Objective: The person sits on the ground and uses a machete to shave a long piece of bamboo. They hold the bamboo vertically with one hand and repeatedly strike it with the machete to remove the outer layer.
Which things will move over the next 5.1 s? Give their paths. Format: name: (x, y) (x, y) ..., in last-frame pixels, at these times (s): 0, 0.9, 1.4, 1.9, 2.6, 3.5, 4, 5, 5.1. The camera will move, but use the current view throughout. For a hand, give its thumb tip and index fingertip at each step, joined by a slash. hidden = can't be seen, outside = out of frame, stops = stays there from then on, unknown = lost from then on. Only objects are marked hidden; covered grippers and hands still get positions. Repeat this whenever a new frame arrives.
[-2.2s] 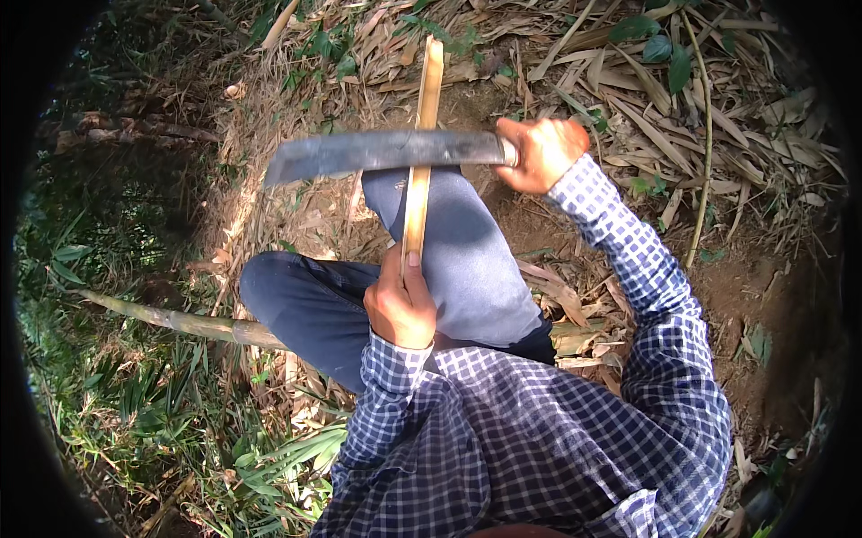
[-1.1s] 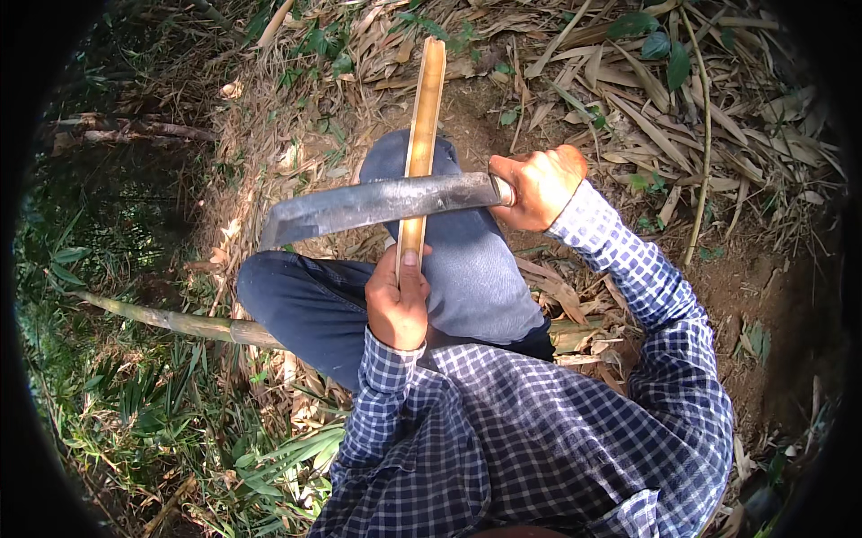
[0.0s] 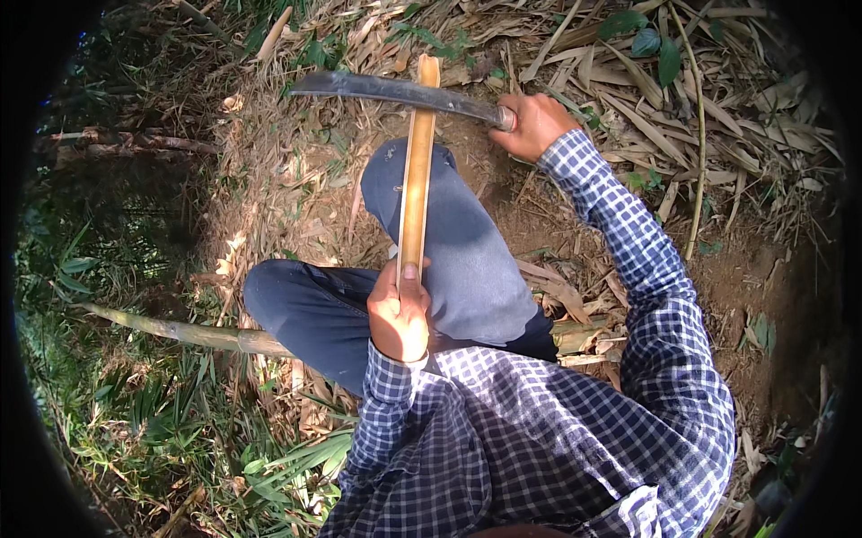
machete with orange handle: (424, 97) (462, 46) (286, 189) (268, 210) (368, 204) (495, 123) (449, 217) (429, 205) (427, 157)
split bamboo strip: (418, 175) (374, 186) (310, 286) (231, 247) (219, 204) (358, 171) (427, 185) (403, 191) (404, 189)
left hand: (409, 262)/(426, 265) (353, 280)/(375, 281) (279, 338)/(288, 333) (168, 348)/(185, 286) (227, 268)/(215, 272) (363, 236)/(372, 205) (423, 225)/(437, 235) (399, 250)/(419, 267) (401, 249)/(419, 265)
right hand: (499, 135)/(506, 125) (487, 108)/(490, 90) (368, 203)/(378, 176) (330, 268)/(348, 267) (377, 243)/(387, 246) (485, 237)/(499, 241) (511, 238)/(518, 213) (486, 195)/(488, 181) (489, 182)/(492, 169)

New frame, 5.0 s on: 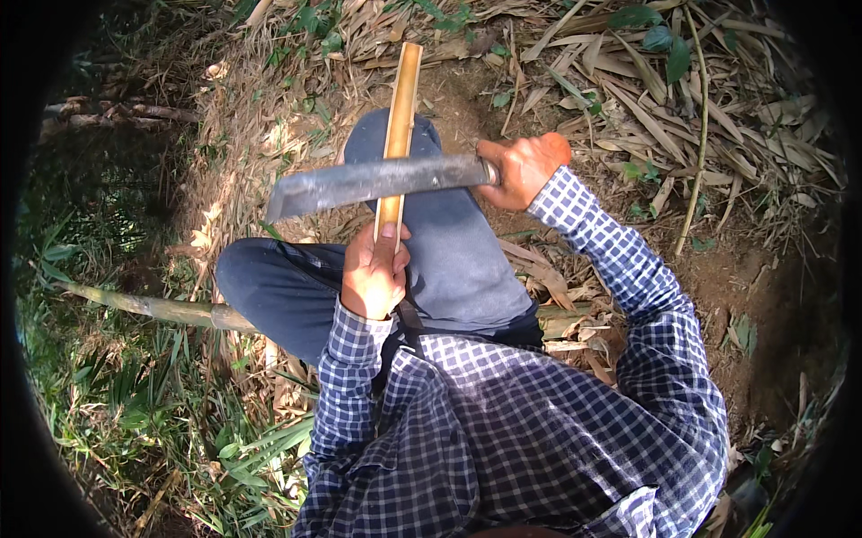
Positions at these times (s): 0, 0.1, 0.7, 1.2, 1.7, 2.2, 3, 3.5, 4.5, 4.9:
machete with orange handle: (420, 175) (423, 124) (413, 158) (411, 156) (418, 84) (406, 180) (411, 188) (411, 166) (414, 127) (435, 47)
split bamboo strip: (396, 156) (397, 155) (390, 168) (386, 176) (387, 173) (396, 158) (395, 163) stops
left hand: (388, 220)/(408, 239) (390, 218)/(408, 236) (382, 239)/(401, 256) (378, 250)/(396, 266) (379, 251)/(397, 269) (387, 229)/(406, 244) (386, 233)/(406, 249) (388, 236)/(407, 250) (384, 246)/(404, 259) (382, 243)/(400, 255)
right hand: (482, 169)/(484, 155) (486, 155)/(490, 143) (482, 165)/(484, 148) (481, 165)/(486, 152) (486, 122)/(492, 115) (474, 193)/(482, 173) (480, 189)/(486, 169) (485, 175)/(487, 157) (482, 137)/(483, 124) (483, 87)/(489, 67)

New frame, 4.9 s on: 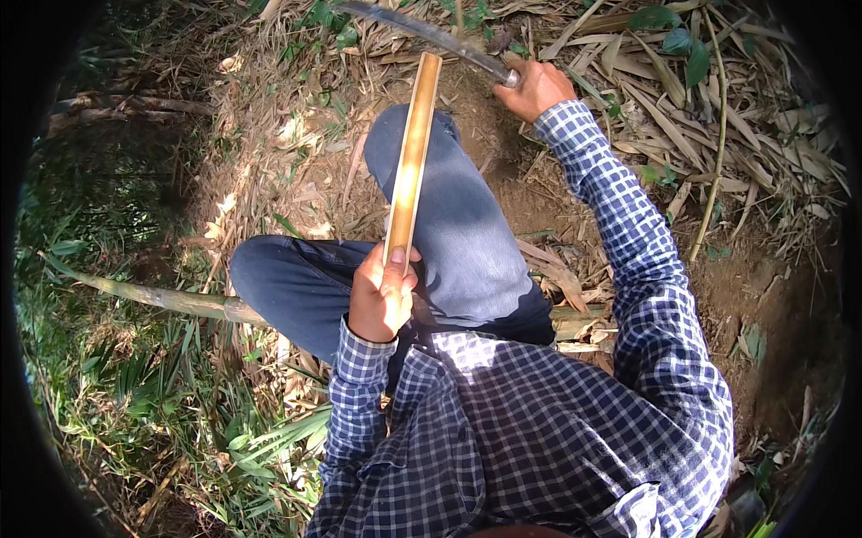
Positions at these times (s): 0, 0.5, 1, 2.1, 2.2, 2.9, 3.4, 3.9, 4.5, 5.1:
machete with orange handle: (451, 44) (424, 177) (424, 188) (426, 138) (426, 121) (424, 132) (417, 211) (427, 205) (427, 199) (429, 199)
split bamboo strip: (411, 167) (405, 154) (406, 153) (407, 168) (410, 170) (405, 188) (401, 161) (405, 161) (409, 165) (414, 173)
left hand: (398, 244)/(416, 256) (405, 224)/(424, 222) (400, 228)/(425, 241) (398, 260)/(423, 272) (399, 261)/(423, 272) (391, 297)/(412, 303) (392, 256)/(419, 264) (395, 254)/(421, 267) (399, 259)/(425, 272) (402, 265)/(425, 280)
right hand: (501, 86)/(506, 65) (493, 194)/(500, 172) (498, 202)/(499, 182) (500, 153)/(504, 138) (500, 145)/(503, 130) (497, 145)/(494, 128) (486, 222)/(485, 194) (500, 213)/(501, 189) (496, 205)/(499, 182) (499, 200)/(506, 178)

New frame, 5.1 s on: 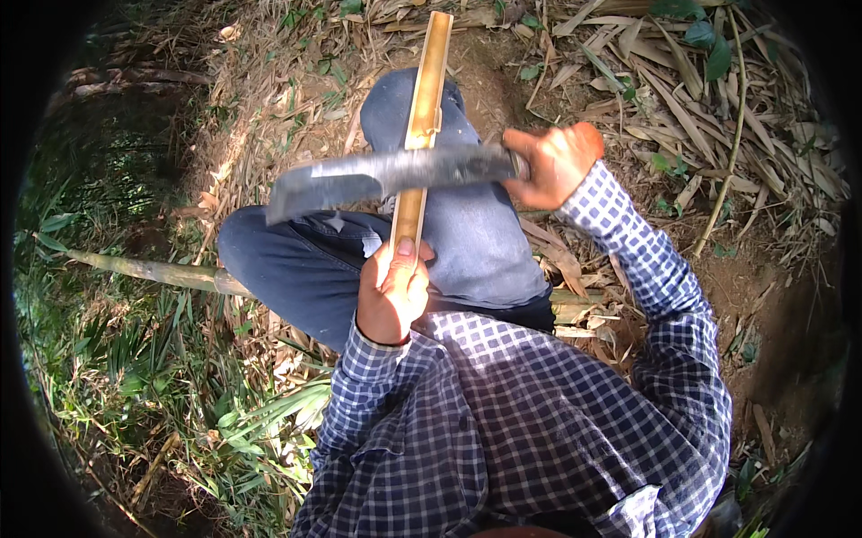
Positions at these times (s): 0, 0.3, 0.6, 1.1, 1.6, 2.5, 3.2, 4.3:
machete with orange handle: (434, 168) (436, 154) (434, 148) (431, 124) (439, 72) (425, 192) (426, 183) (435, 80)
split bamboo strip: (420, 140) (418, 135) (414, 134) (413, 143) (412, 149) (414, 137) (418, 153) (409, 177)
left hand: (402, 238)/(426, 254) (398, 238)/(422, 255) (392, 238)/(415, 254) (393, 250)/(416, 262) (389, 261)/(413, 274) (397, 237)/(424, 244) (406, 250)/(433, 263) (394, 292)/(416, 300)
right hand: (509, 175)/(517, 152) (510, 162)/(517, 141) (506, 155)/(512, 134) (507, 144)/(509, 121) (512, 111)/(515, 90) (500, 199)/(504, 180) (505, 183)/(510, 161) (505, 120)/(506, 100)

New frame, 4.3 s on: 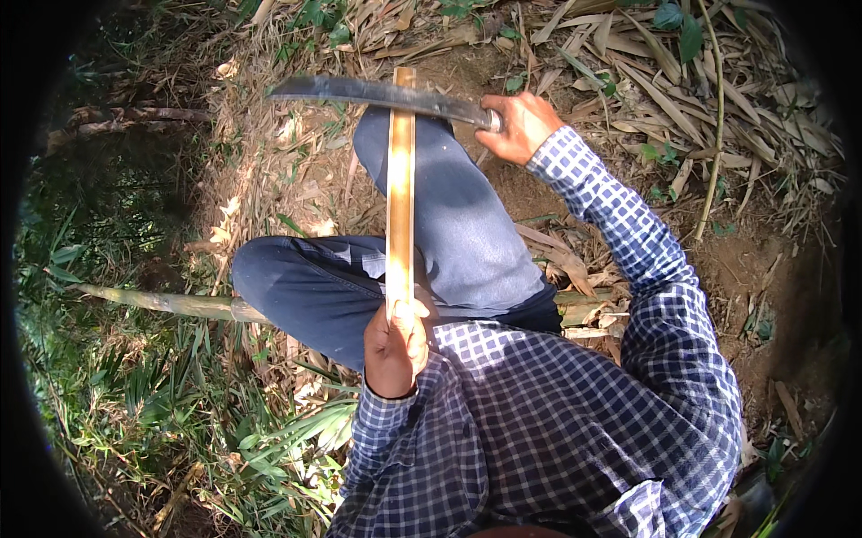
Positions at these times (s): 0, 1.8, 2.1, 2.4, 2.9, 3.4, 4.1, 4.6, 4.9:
machete with orange handle: (415, 101) (426, 94) (460, 50) (422, 211) (436, 181) (435, 140) (496, 54) (429, 193) (431, 155)
split bamboo strip: (400, 195) (395, 193) (397, 195) (401, 164) (404, 167) (403, 179) (400, 172) (406, 164) (409, 165)
left hand: (396, 304)/(419, 310) (379, 296)/(400, 313) (379, 298)/(402, 315) (389, 257)/(410, 262) (393, 264)/(406, 264) (395, 276)/(407, 278) (396, 279)/(414, 271) (416, 238)/(434, 235) (411, 241)/(435, 247)
right hand: (485, 131)/(485, 111) (497, 130)/(498, 109) (505, 109)/(514, 88) (503, 217)/(506, 197) (508, 188)/(512, 166) (508, 149)/(506, 124) (518, 117)/(526, 108) (507, 213)/(515, 188) (503, 191)/(513, 172)

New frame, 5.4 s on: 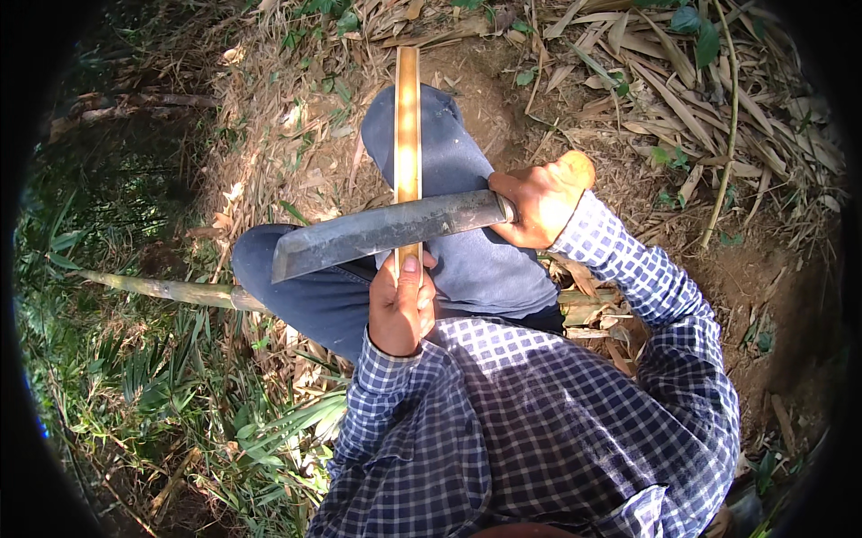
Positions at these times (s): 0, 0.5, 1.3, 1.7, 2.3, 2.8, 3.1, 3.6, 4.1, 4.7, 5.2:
machete with orange handle: (428, 219) (433, 148) (436, 134) (446, 88) (437, 137) (431, 180) (432, 166) (439, 100) (473, 62) (548, 80) (628, 50)
split bamboo strip: (407, 169) (416, 177) (418, 191) (420, 186) (419, 177) (416, 183) (417, 192) (417, 196) (405, 195) (280, 173) (574, 101)
left hand: (406, 254)/(428, 262) (412, 260)/(433, 270) (412, 285)/(432, 295) (409, 283)/(430, 292) (409, 268)/(433, 278) (408, 274)/(429, 287) (406, 283)/(427, 294) (406, 293)/(427, 305) (394, 294)/(415, 304) (310, 269)/(338, 261) (528, 208)/(530, 213)
right hand: (495, 214)/(500, 186) (508, 180)/(519, 163) (510, 149)/(510, 129) (516, 127)/(516, 104) (518, 175)/(527, 158) (507, 180)/(513, 157) (507, 171)/(508, 148) (508, 144)/(511, 125) (515, 132)/(529, 114) (554, 170)/(551, 165) (564, 150)/(559, 131)

